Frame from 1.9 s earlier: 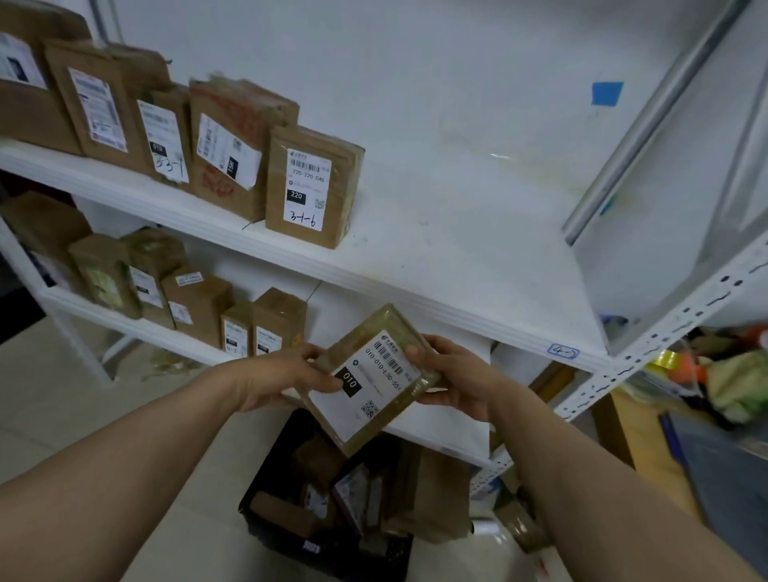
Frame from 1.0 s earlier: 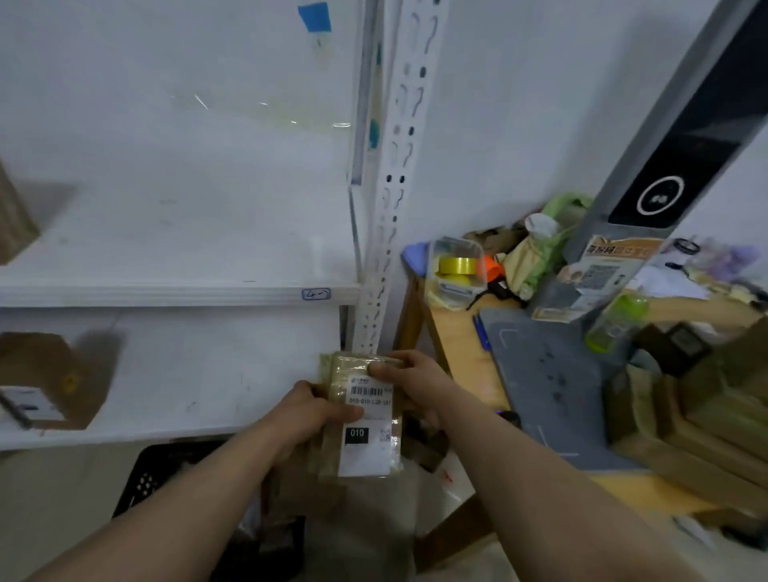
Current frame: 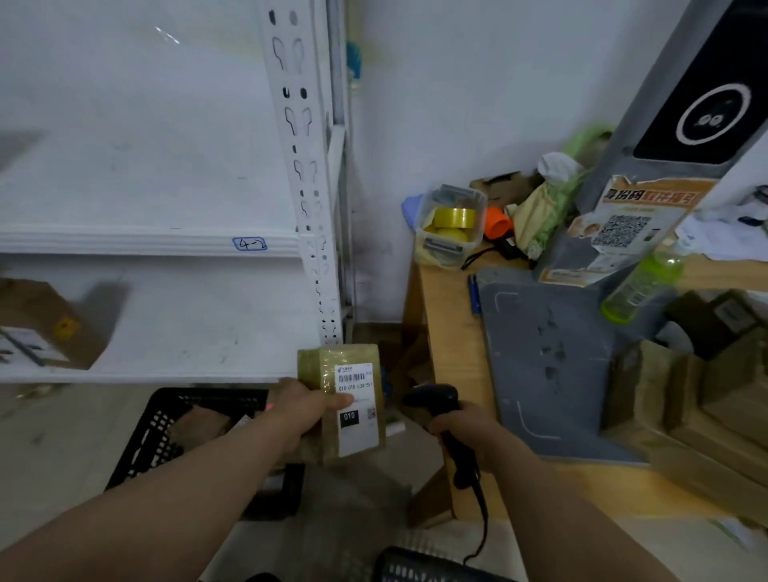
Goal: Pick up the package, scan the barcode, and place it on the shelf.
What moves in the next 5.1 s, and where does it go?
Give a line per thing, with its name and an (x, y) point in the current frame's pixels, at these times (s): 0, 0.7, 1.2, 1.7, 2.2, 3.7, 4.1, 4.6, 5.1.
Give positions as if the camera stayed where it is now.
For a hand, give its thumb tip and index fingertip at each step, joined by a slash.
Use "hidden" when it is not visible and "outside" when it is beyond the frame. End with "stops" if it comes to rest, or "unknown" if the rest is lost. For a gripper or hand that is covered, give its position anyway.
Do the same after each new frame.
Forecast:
yellowish taped package: (344, 401) (325, 403) (336, 402) (370, 384) (381, 385) outside hidden hidden hidden
black handheld barcode scanner: (446, 422) (420, 413) (433, 408) (480, 404) (478, 411) hidden hidden hidden hidden
left hand: (350, 404)/(335, 393) (340, 402)/(318, 389) (349, 403)/(329, 390) (380, 386)/(342, 368) (383, 392)/(350, 370) unknown
right hand: (431, 432)/(432, 420) (392, 408)/(390, 399) (407, 403)/(408, 396) (475, 404)/(476, 406) (473, 412)/(488, 405) outside unknown

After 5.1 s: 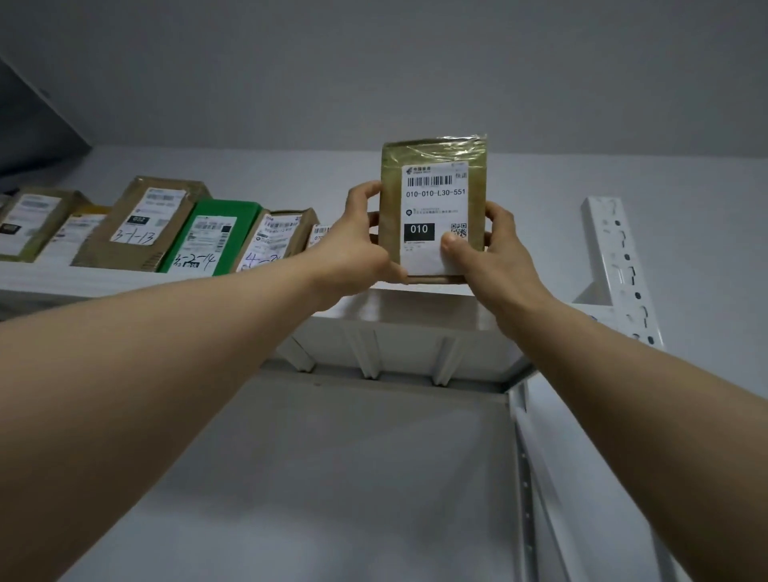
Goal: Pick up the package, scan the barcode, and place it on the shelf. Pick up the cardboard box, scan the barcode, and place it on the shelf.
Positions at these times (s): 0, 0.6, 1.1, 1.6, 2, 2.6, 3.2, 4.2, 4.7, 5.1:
yellowish taped package: (433, 210) (409, 248) (394, 252) (394, 254) (390, 254) (403, 263) hidden hidden hidden hidden
left hand: (406, 277)/(385, 186) (367, 277)/(371, 249) (359, 283)/(369, 252) (359, 285)/(368, 270) (357, 293)/(358, 279) (378, 349)/(383, 320) outside unknown
right hand: (449, 232)/(476, 202) (420, 258)/(452, 250) (410, 261)/(447, 260) (410, 273)/(443, 262) (420, 276)/(437, 275) (432, 331)/(438, 324) outside unknown

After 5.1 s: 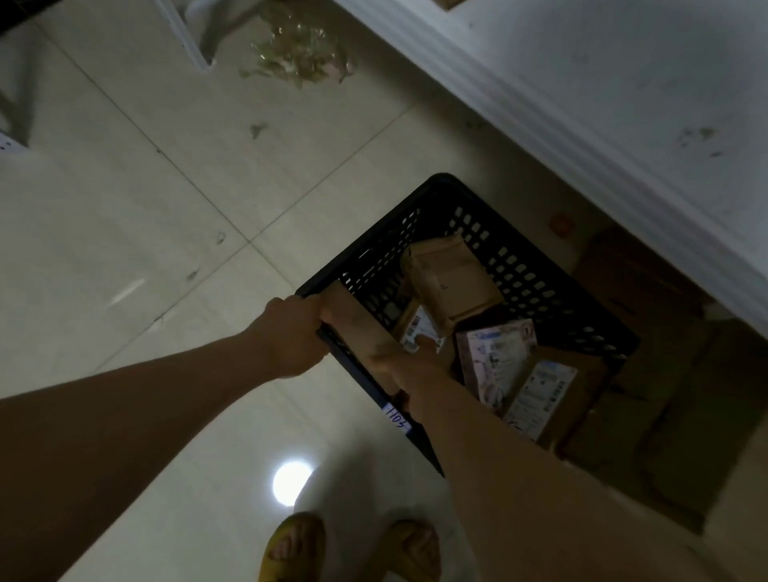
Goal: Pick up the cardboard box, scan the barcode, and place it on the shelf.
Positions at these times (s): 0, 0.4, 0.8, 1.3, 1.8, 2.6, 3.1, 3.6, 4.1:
flat cardboard box marked 4-3-8: (360, 336) (380, 320) (418, 327) hidden hidden hidden hidden hidden hidden
left hand: (323, 338)/(323, 314) (336, 331)/(335, 316) (356, 308)/(313, 276) unknown

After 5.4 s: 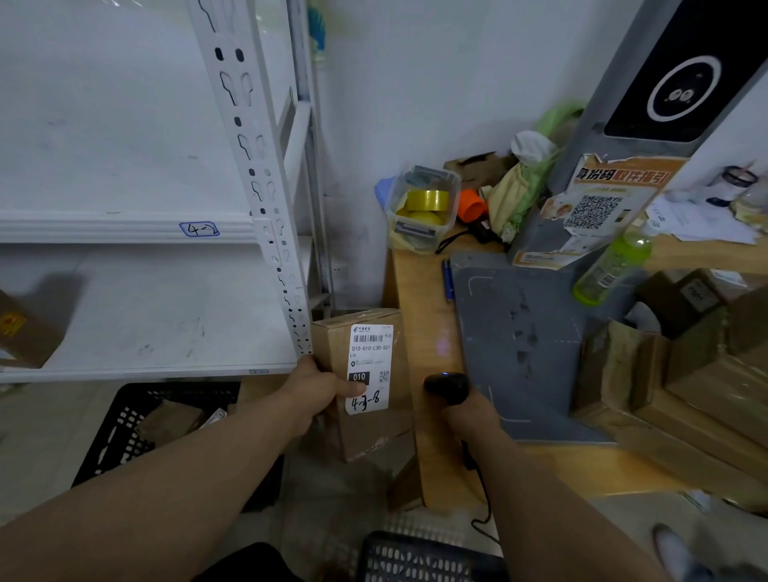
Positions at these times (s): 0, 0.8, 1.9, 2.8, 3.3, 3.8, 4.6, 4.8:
black handheld barcode scanner: (454, 401) (453, 461) hidden hidden hidden hidden hidden hidden
flat cardboard box marked 4-3-8: (366, 382) (337, 360) outside (50, 334) (48, 314) (59, 324) (43, 324) (43, 324)
left hand: (365, 395)/(341, 366) (305, 375)/(305, 355) outside outside outside outside outside outside
right hand: (451, 413)/(451, 404) (379, 344)/(381, 348) outside (20, 330)/(27, 294) (25, 309)/(48, 294) (43, 312)/(59, 307) (28, 322)/(74, 286) (58, 326)/(95, 290)

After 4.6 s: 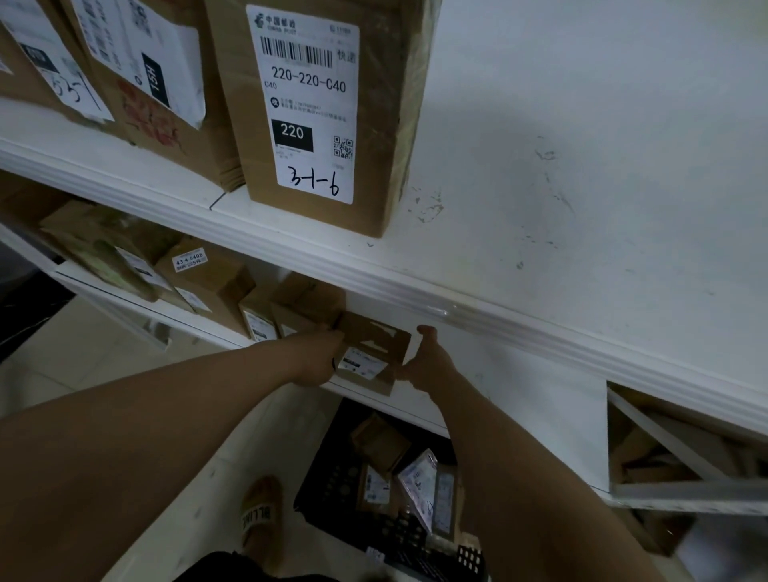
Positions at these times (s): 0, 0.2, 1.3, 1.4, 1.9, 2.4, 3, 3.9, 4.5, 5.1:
cardboard box with 15H label: (380, 440) (380, 440) (380, 440) (380, 440) (371, 443) (374, 463) (405, 504) outside outside outside
left hand: (333, 361)/(334, 341) (338, 381)/(341, 365) (333, 509)/(334, 489) (334, 505)/(335, 485) (344, 488)/(348, 474) (353, 493)/(330, 461) (378, 536)/(391, 493) outside outside outside
right hand: (390, 370)/(421, 327) (426, 392)/(452, 347) (375, 494)/(408, 459) (369, 490)/(405, 453) (369, 471)/(391, 424) (384, 467)/(384, 464) (465, 519)/(416, 522) outside outside outside

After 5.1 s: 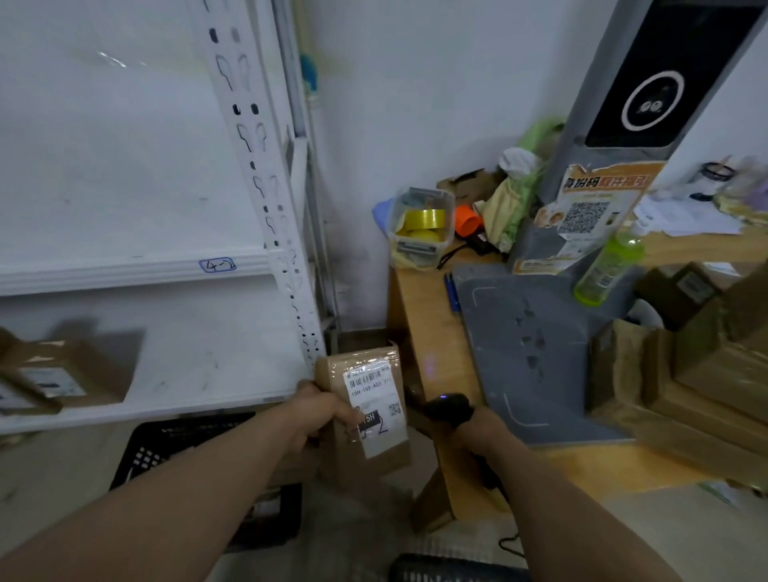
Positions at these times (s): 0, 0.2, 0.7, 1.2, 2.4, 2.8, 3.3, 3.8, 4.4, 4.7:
black handheld barcode scanner: (462, 426) (443, 416) (416, 396) (410, 399) (462, 397) (464, 404) (468, 413) (442, 441) (442, 441) hidden
cardboard box with 15H label: (364, 413) (338, 410) (303, 414) (307, 418) (385, 395) (377, 404) (375, 418) (325, 429) outside outside
left hand: (362, 426)/(333, 397) (347, 417)/(303, 398) (320, 413)/(274, 404) (323, 418)/(277, 408) (387, 410)/(352, 369) (384, 418)/(349, 378) (373, 434)/(343, 392) (325, 446)/(296, 402) outside outside
right hand: (458, 435)/(460, 432) (424, 423)/(423, 415) (389, 399)/(389, 387) (383, 401)/(383, 396) (459, 399)/(457, 395) (458, 415)/(460, 403) (468, 421)/(489, 400) (400, 379)/(406, 351) outside/(4, 399) outside

